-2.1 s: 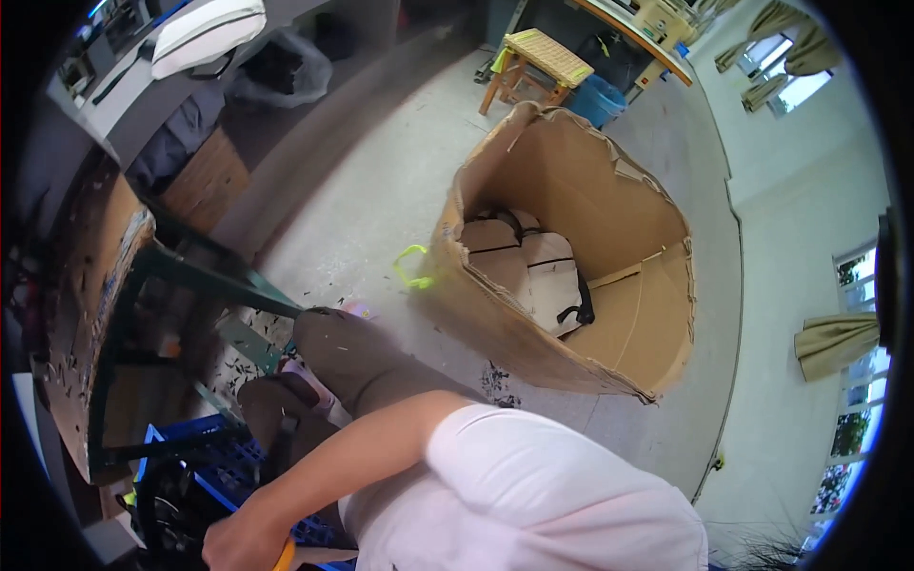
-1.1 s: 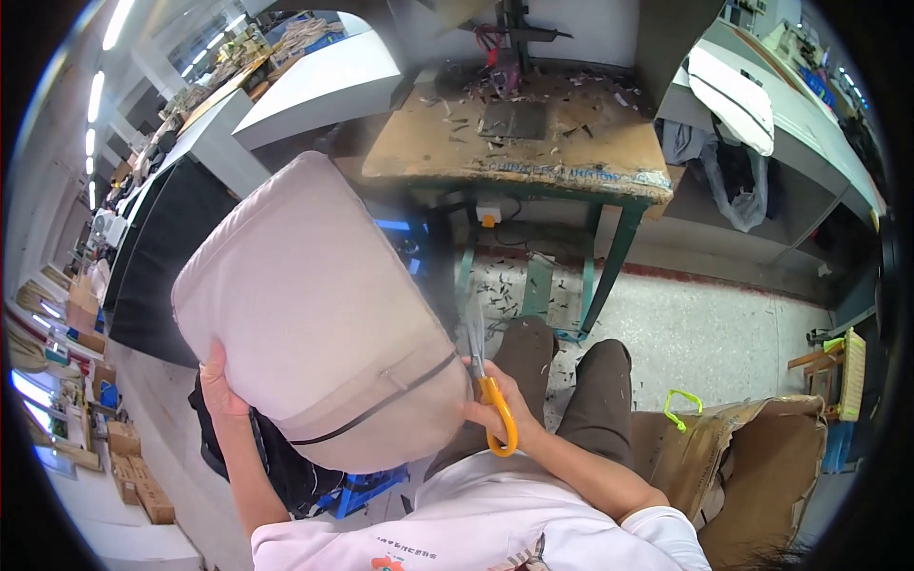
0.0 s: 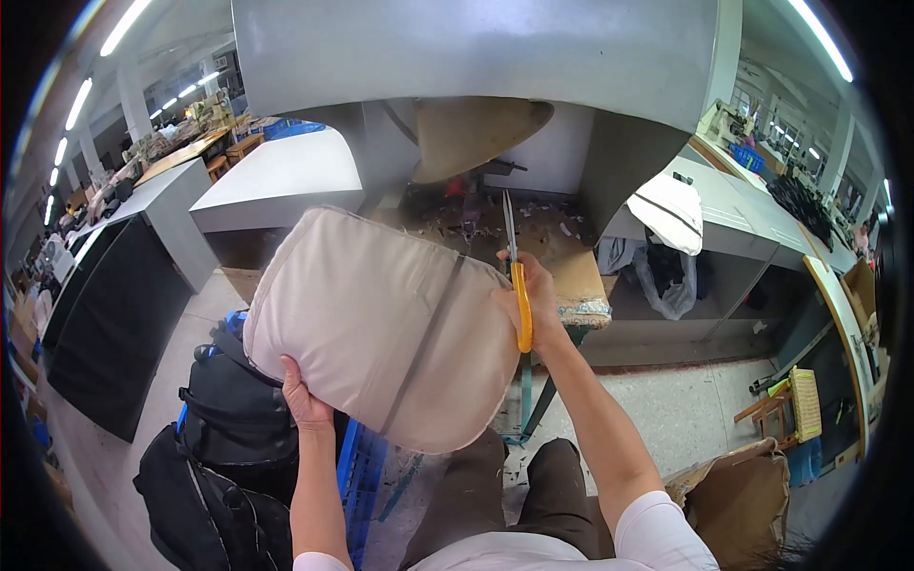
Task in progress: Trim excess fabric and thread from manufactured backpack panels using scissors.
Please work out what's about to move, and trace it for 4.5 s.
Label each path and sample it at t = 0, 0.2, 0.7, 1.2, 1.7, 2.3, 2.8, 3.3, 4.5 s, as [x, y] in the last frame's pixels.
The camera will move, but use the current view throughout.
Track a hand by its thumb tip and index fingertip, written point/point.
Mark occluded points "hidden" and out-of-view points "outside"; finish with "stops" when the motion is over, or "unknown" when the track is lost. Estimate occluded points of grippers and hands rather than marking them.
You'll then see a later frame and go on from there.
scissors with orange and blue handles: [516, 266] [515, 259] [529, 256] [555, 275] [576, 337] [478, 416] [450, 439] [420, 395] [411, 402]
beige backpack panel with black zipper: [383, 328] [383, 326] [391, 323] [411, 325] [389, 378] [312, 464] [225, 496] [321, 482] [337, 462]
left hand: [281, 357]/[301, 337] [284, 351]/[305, 334] [292, 346]/[315, 328] [312, 352]/[333, 334] [327, 422]/[325, 398] [271, 497]/[246, 468] [168, 541]/[168, 516] [238, 517]/[243, 484] [267, 492]/[261, 501]
right hand: [495, 295]/[500, 259] [495, 289]/[501, 255] [507, 287]/[513, 254] [531, 302]/[538, 269] [555, 357]/[562, 323] [461, 438]/[464, 412] [426, 463]/[429, 428] [393, 445]/[423, 365] [386, 427]/[421, 392]

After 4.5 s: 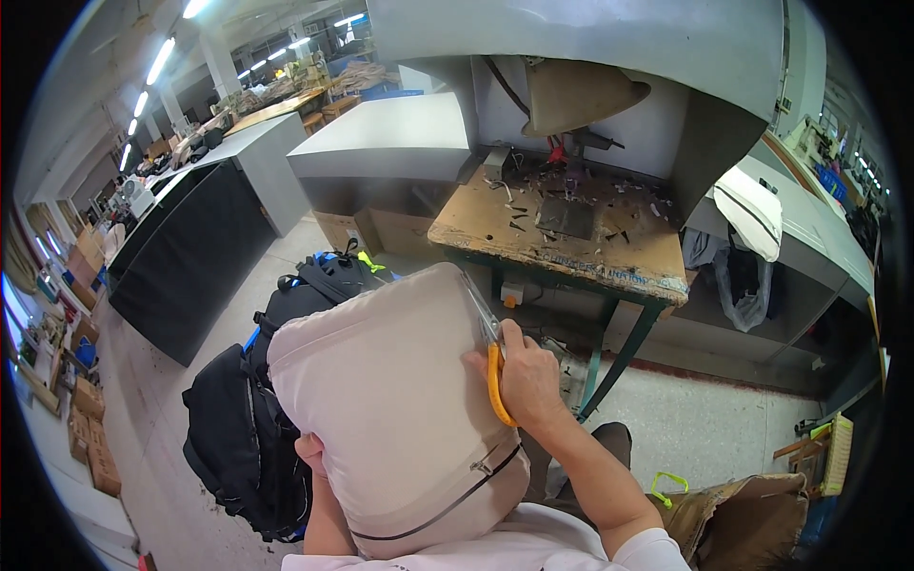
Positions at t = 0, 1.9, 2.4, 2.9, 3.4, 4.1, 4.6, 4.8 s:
scissors with orange and blue handles: [496, 340] outside outside outside [688, 551] [656, 514] outside [752, 484]
black and beige backpack panel with straps: hidden [680, 534] [680, 534] [680, 534] [686, 538] [711, 457] [648, 395] [620, 388]
left hand: [321, 423]/[312, 431] [367, 313]/[366, 301] [576, 462]/[593, 443] [531, 454]/[540, 445] [597, 467]/[602, 455] [765, 350]/[759, 351] [598, 363]/[622, 326] [549, 338]/[568, 314]
right hand: [468, 359]/[506, 333] outside outside outside [682, 546]/[691, 550] [647, 519]/[681, 500] [658, 563]/[698, 542] [722, 489]/[759, 464]

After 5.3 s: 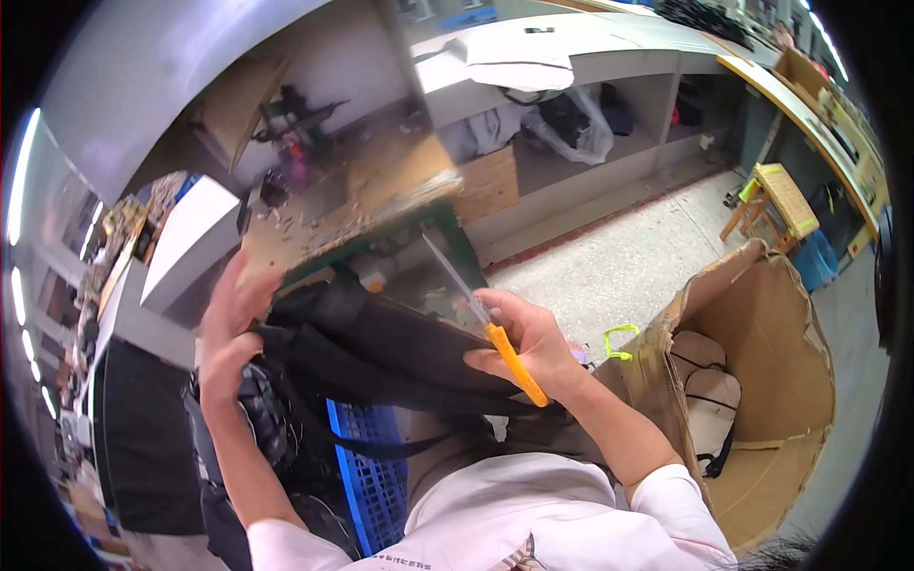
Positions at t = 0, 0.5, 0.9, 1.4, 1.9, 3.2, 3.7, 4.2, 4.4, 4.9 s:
scissors with orange and blue handles: [490, 325] [501, 377] [516, 389] [527, 391] [510, 385] [475, 379] [470, 377] [467, 373] [468, 371] [477, 351]
black and beige backpack panel with straps: [383, 353] [389, 375] [400, 375] [395, 380] [392, 380] [391, 384] [389, 384] [391, 382] [392, 382] [403, 378]
left hand: [265, 344]/[258, 261] [314, 320]/[313, 295] [317, 320]/[322, 294] [307, 324]/[310, 292] [309, 325]/[312, 298] [321, 338]/[322, 314] [325, 342]/[327, 314] [334, 347]/[334, 319] [337, 350]/[337, 319] [349, 353]/[354, 323]
right hand: [469, 362]/[469, 306] [485, 407]/[486, 365] [507, 439]/[510, 371] [523, 435]/[525, 372] [502, 421]/[513, 370] [463, 411]/[486, 370] [458, 412]/[479, 366] [452, 409]/[473, 361] [453, 407]/[474, 359] [461, 398]/[478, 338]

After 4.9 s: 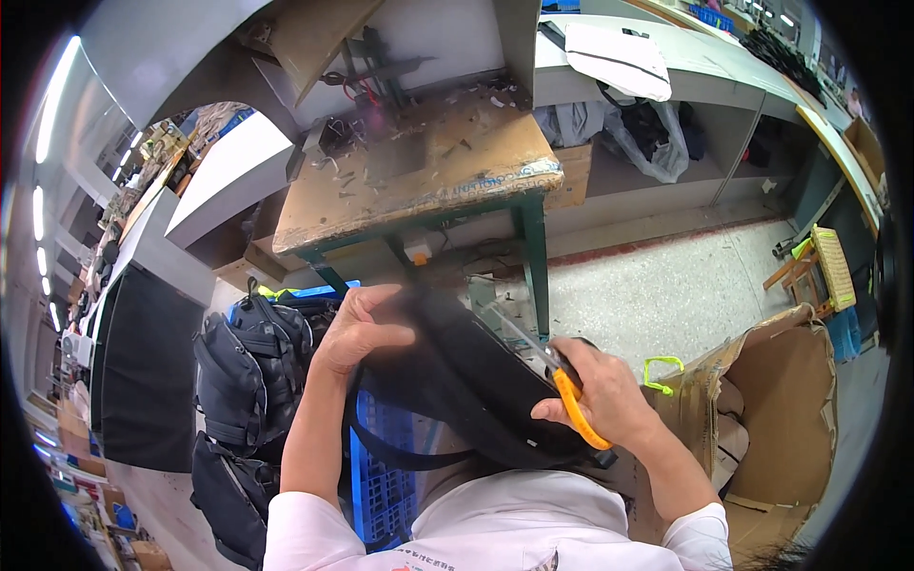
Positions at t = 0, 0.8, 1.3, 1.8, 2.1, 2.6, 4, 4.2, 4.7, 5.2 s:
scissors with orange and blue handles: [557, 368] [555, 358] [567, 351] [576, 337] [575, 328] [501, 278] [468, 261] [512, 293] [595, 315] [563, 321]
black and beige backpack panel with straps: [468, 380] [487, 388] [497, 387] [507, 382] [498, 380] [394, 302] [367, 268] [383, 270] [401, 351] [442, 379]
left hand: [411, 340]/[423, 307] [449, 358]/[450, 326] [466, 363]/[461, 333] [469, 361]/[458, 335] [466, 360]/[457, 332] [348, 246]/[355, 221] [318, 188]/[313, 170] [328, 319]/[336, 308] [330, 339]/[333, 320] [379, 353]/[387, 335]
right hand: [531, 417]/[559, 352] [531, 404]/[563, 344] [545, 396]/[572, 337] [558, 378]/[572, 323] [561, 369]/[576, 319] [461, 325]/[472, 283] [425, 289]/[445, 258] [462, 333]/[465, 291] [556, 345]/[570, 295] [562, 354]/[557, 298]

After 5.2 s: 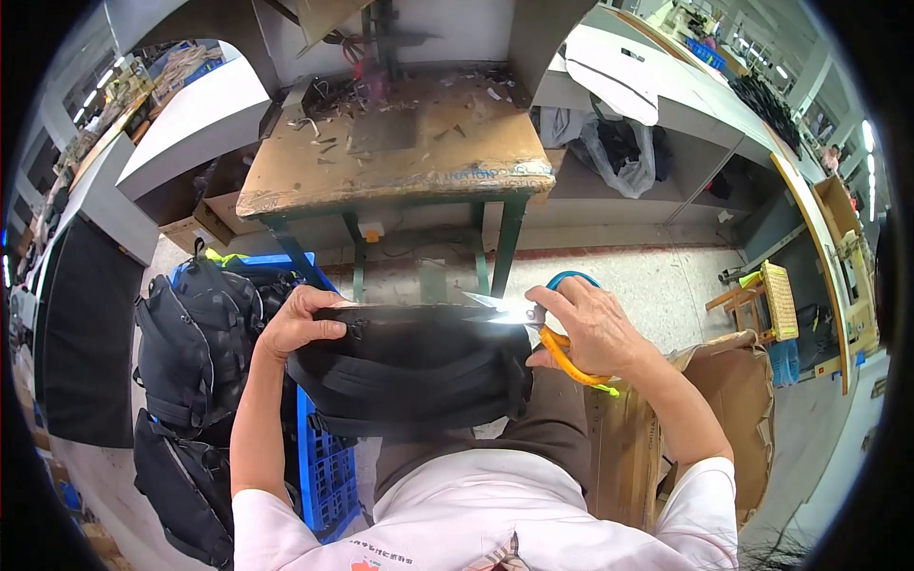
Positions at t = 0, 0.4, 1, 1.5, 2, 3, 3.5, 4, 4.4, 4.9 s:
scissors with orange and blue handles: [540, 320] [540, 324] [533, 328] [534, 322] [526, 318] [472, 326] [470, 344] [456, 356] [460, 358] [474, 359]
black and beige backpack panel with straps: [411, 368] [415, 367] [414, 370] [415, 373] [415, 371] [423, 377] [375, 400] [352, 413] stops
left hand: [346, 337]/[355, 318] [351, 333]/[362, 314] [354, 332]/[364, 315] [356, 338]/[366, 318] [355, 341]/[365, 320] [347, 349]/[350, 329] [246, 374]/[245, 352] [249, 392]/[247, 375] [225, 369]/[224, 352] [215, 359]/[213, 340]
right hand: [535, 351]/[537, 298] [537, 345]/[538, 310] [527, 359]/[530, 315] [533, 358]/[536, 314] [525, 347]/[531, 303] [454, 361]/[458, 309] [451, 370]/[455, 329] [438, 381]/[442, 333] [441, 386]/[444, 345] [457, 384]/[461, 348]

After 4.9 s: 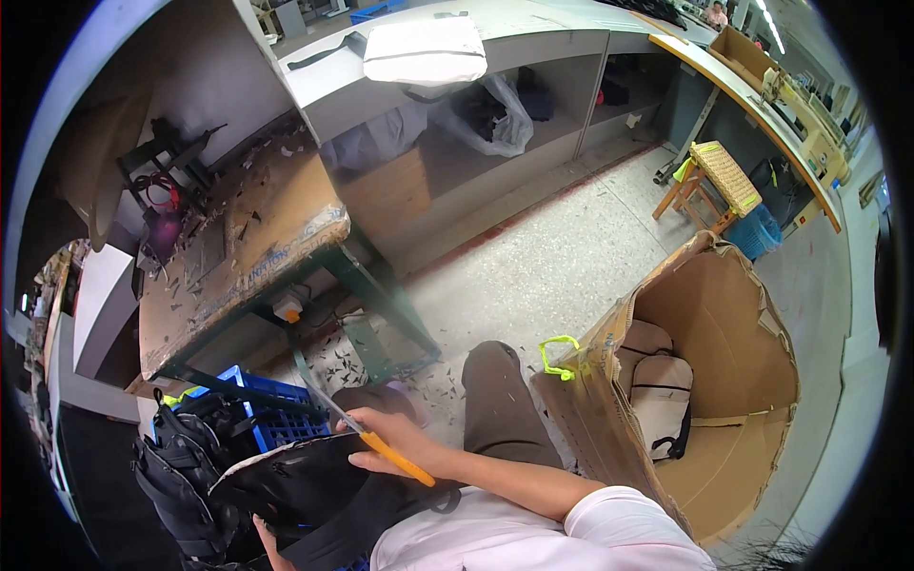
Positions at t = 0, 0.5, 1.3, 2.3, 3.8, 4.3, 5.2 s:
scissors with orange and blue handles: [361, 431] [390, 408] [266, 323] [227, 277] [444, 394] [405, 412] [385, 417]
black and beige backpack panel with straps: [317, 497] [330, 475] [184, 401] [155, 352] [304, 445] [304, 448] [296, 447]
left hand: [207, 490]/[199, 474] [249, 501]/[236, 483] [124, 423]/[121, 415] [96, 357]/[95, 356] [201, 442]/[197, 418] stops
right hand: [354, 461]/[345, 425] [365, 439]/[362, 405] [247, 366]/[251, 330] [204, 309]/[212, 289] [435, 439]/[426, 387] [418, 467]/[397, 387] [385, 454]/[388, 403]

